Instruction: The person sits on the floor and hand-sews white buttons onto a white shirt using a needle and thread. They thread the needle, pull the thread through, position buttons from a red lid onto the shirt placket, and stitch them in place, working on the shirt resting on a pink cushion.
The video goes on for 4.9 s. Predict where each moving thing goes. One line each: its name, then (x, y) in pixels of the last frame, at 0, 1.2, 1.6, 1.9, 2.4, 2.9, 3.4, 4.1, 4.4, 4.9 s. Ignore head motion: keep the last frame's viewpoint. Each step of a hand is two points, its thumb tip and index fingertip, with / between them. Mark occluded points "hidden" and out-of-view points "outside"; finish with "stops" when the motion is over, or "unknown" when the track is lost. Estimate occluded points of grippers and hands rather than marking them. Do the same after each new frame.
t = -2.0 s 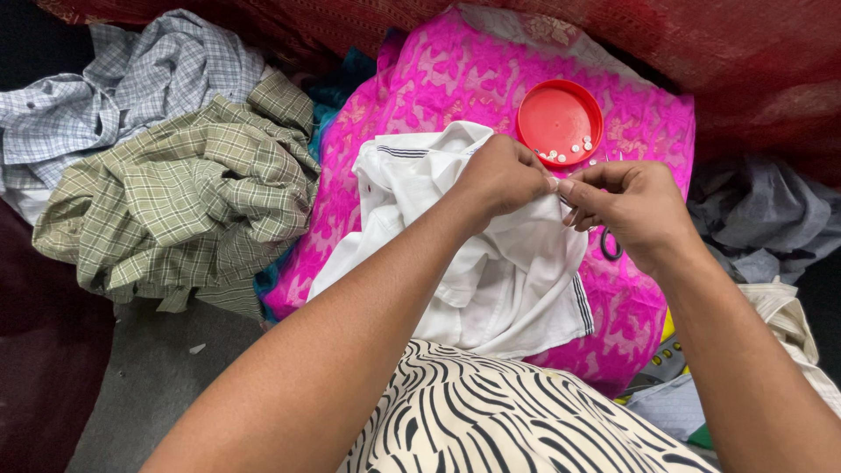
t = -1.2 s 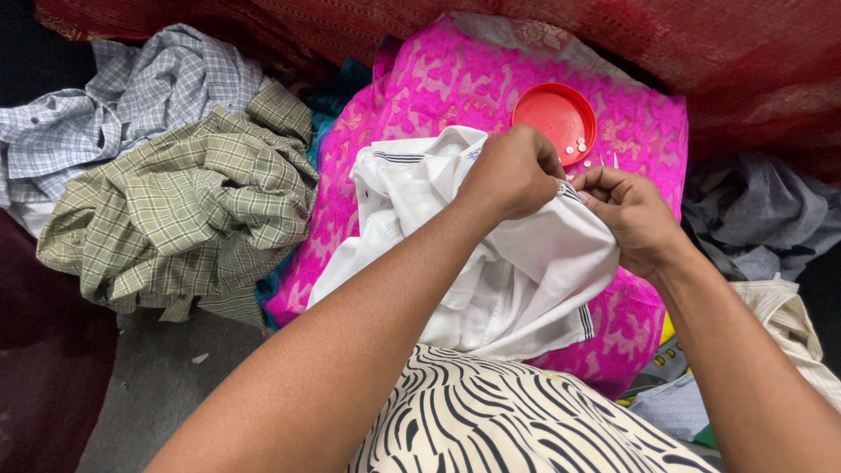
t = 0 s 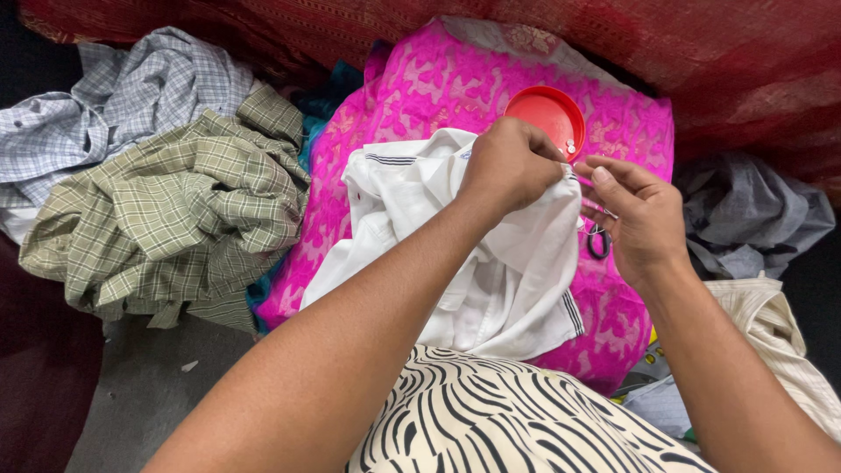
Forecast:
needle with white thread: (578, 173) (718, 162) (691, 171) (528, 168) (546, 178) (524, 184) (615, 163) (535, 184) stops
left hand: (555, 172)/(555, 165) (482, 185)/(486, 181) (480, 183)/(480, 181) (480, 188)/(484, 185) (479, 187)/(484, 184) (491, 183)/(499, 181) (492, 177)/(500, 175) (504, 176)/(510, 169) (509, 174)/(513, 167) (516, 169)/(516, 164)
right hand: (594, 178)/(583, 167) (772, 158)/(766, 152) (756, 117)/(755, 113) (552, 178)/(539, 171) (555, 182)/(555, 171) (531, 192)/(533, 182) (623, 165)/(631, 155) (547, 187)/(543, 186) stops

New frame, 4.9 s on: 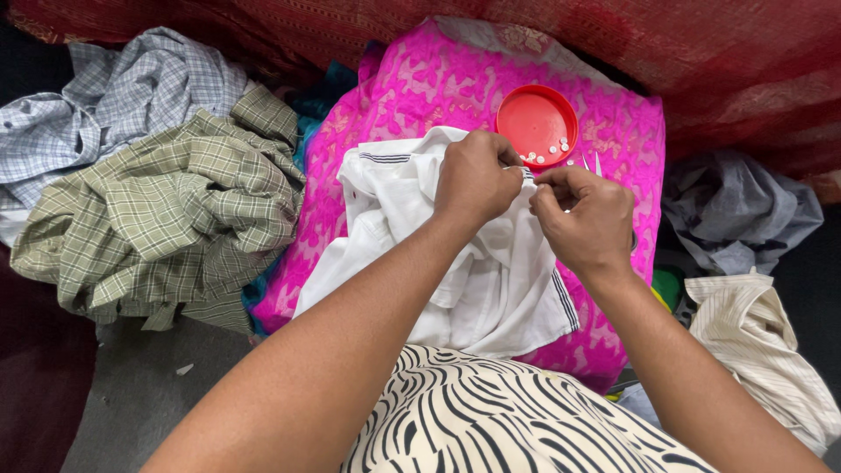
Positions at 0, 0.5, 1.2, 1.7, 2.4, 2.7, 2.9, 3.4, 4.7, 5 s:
needle with white thread: (532, 180) (533, 179) (539, 168) (557, 186) (739, 207) (556, 158) (545, 168) (554, 172) (543, 181) (546, 183)
left hand: (513, 170)/(512, 165) (513, 171)/(517, 167) (527, 170)/(527, 162) (546, 196)/(555, 185) (465, 181)/(470, 171) (509, 194)/(516, 182) (527, 200)/(535, 192) (534, 206)/(542, 197) (547, 201)/(552, 190) (538, 193)/(542, 181)
right hand: (546, 186)/(541, 182) (545, 183)/(542, 180) (541, 175)/(544, 168) (573, 180)/(553, 181) (816, 148)/(809, 148) (584, 153)/(571, 156) (561, 158)/(555, 168) (566, 165)/(557, 167) (542, 192)/(533, 184) (555, 195)/(544, 190)

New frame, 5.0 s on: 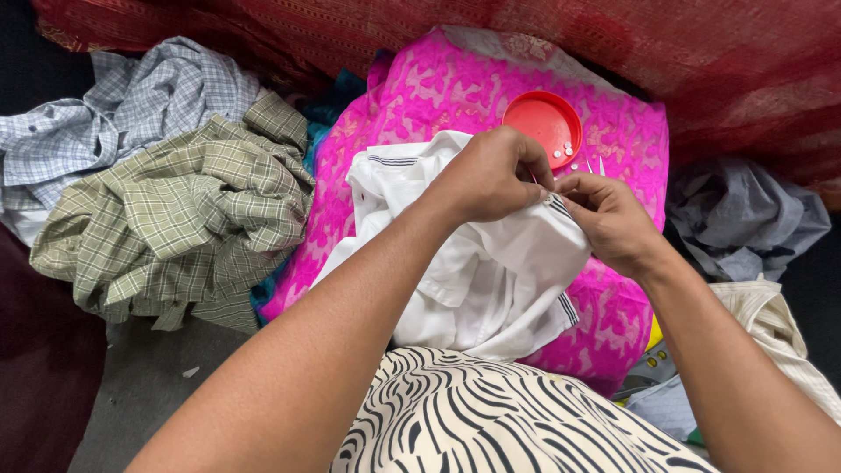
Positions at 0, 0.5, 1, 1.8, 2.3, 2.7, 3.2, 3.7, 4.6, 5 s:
white shirt with striped trim: (470, 252) (472, 251) (471, 254) (468, 253) (467, 254) (454, 257) (448, 261) (449, 263) (446, 257) (449, 256)
needle with white thread: (549, 188) (550, 196) (549, 197) (550, 192) (546, 190) (531, 175) (512, 193) (637, 153) (568, 162) (531, 166)
left hand: (541, 198)/(545, 185) (537, 204)/(540, 193) (536, 205)/(540, 193) (536, 200)/(543, 188) (528, 198)/(530, 189) (521, 194)/(522, 184) (506, 194)/(503, 186) (472, 194)/(474, 189) (463, 184)/(466, 180) (493, 183)/(495, 178)
right hand: (558, 200)/(547, 195) (556, 208)/(547, 207) (554, 211)/(545, 209) (556, 204)/(547, 200) (555, 206)/(548, 184) (551, 205)/(539, 170) (515, 203)/(517, 187) (684, 129)/(688, 129) (576, 155)/(576, 157) (541, 168)/(544, 166)

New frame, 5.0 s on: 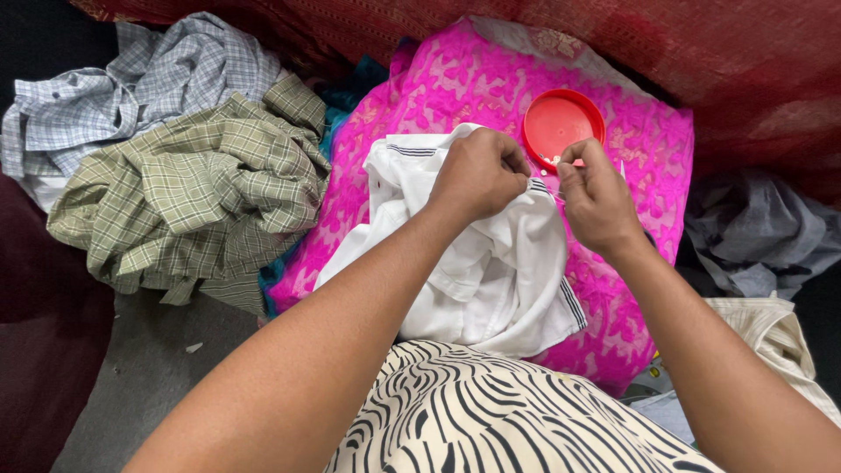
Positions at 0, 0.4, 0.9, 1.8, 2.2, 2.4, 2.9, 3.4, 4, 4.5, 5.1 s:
needle with white thread: (557, 162) (720, 181) (627, 161) (573, 181) (567, 171) (568, 173) (565, 177) (570, 176) (613, 173) (787, 136) (570, 165)
left hand: (518, 176)/(520, 172) (512, 169)/(516, 167) (533, 163)/(536, 162) (555, 169)/(555, 164) (548, 157)/(547, 152) (548, 162)/(548, 158) (557, 171)/(553, 169) (556, 173)/(560, 166) (567, 196)/(577, 184) (525, 186)/(535, 175) (544, 203)/(554, 193)
right hand: (567, 164)/(570, 162) (745, 150)/(737, 152) (632, 166)/(633, 166) (577, 184)/(569, 181) (577, 176)/(569, 176) (576, 179)/(568, 177) (572, 183)/(565, 182) (565, 184)/(571, 175) (645, 153)/(636, 157) (819, 133)/(806, 139) (569, 161)/(559, 166)

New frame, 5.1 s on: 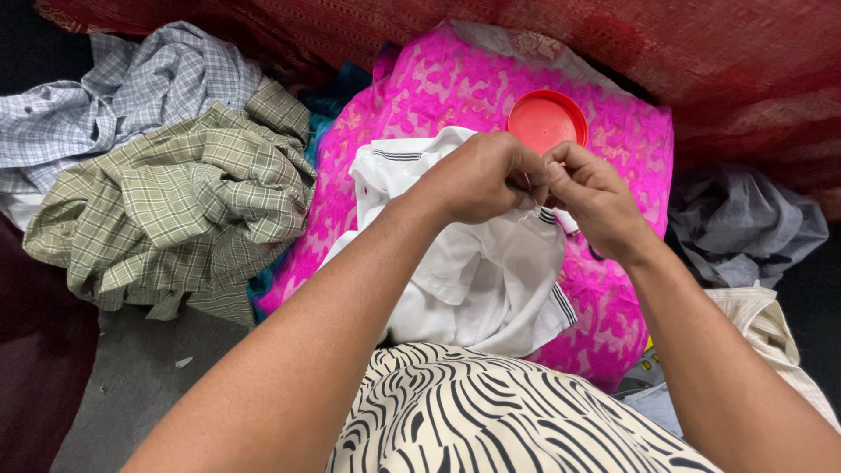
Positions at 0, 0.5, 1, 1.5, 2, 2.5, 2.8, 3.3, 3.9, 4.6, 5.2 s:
needle with white thread: (552, 168) (710, 144) (562, 159) (548, 184) stops
left hand: (527, 206)/(537, 197) (530, 201)/(538, 191) (550, 203)/(553, 194) (530, 191)/(534, 179) stops
right hand: (550, 165)/(541, 169) (721, 118)/(708, 131) (569, 164)/(562, 161) (555, 193)/(546, 196) (555, 198)/(547, 196) stops

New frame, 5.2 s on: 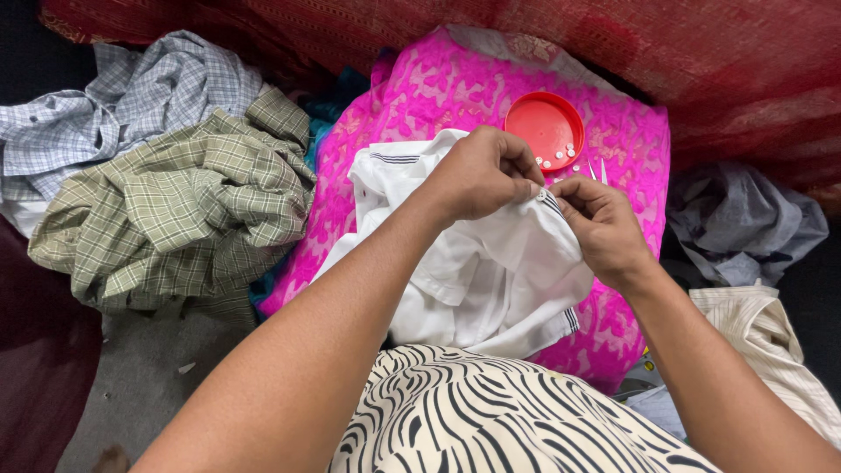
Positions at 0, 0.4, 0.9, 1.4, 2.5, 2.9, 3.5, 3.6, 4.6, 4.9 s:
needle with white thread: (548, 189) (545, 185) (544, 172) (534, 185) (591, 180) (545, 181) (538, 172) (522, 138) (468, 108) (494, 102)
left hand: (531, 193)/(533, 185) (532, 196)/(530, 186) (533, 189)/(529, 180) (526, 185)/(521, 180) (505, 165)/(507, 156) (537, 179)/(547, 132) (535, 151)/(522, 153) (519, 124)/(508, 132) (444, 65)/(455, 86) (467, 54)/(479, 79)
right hand: (553, 201)/(544, 198) (552, 198)/(548, 182) (568, 184)/(549, 170) (534, 201)/(540, 180) (617, 171)/(605, 177) (552, 198)/(549, 195) (552, 205)/(556, 194) (554, 210)/(558, 199) (544, 233)/(546, 193) (524, 190)/(521, 167)

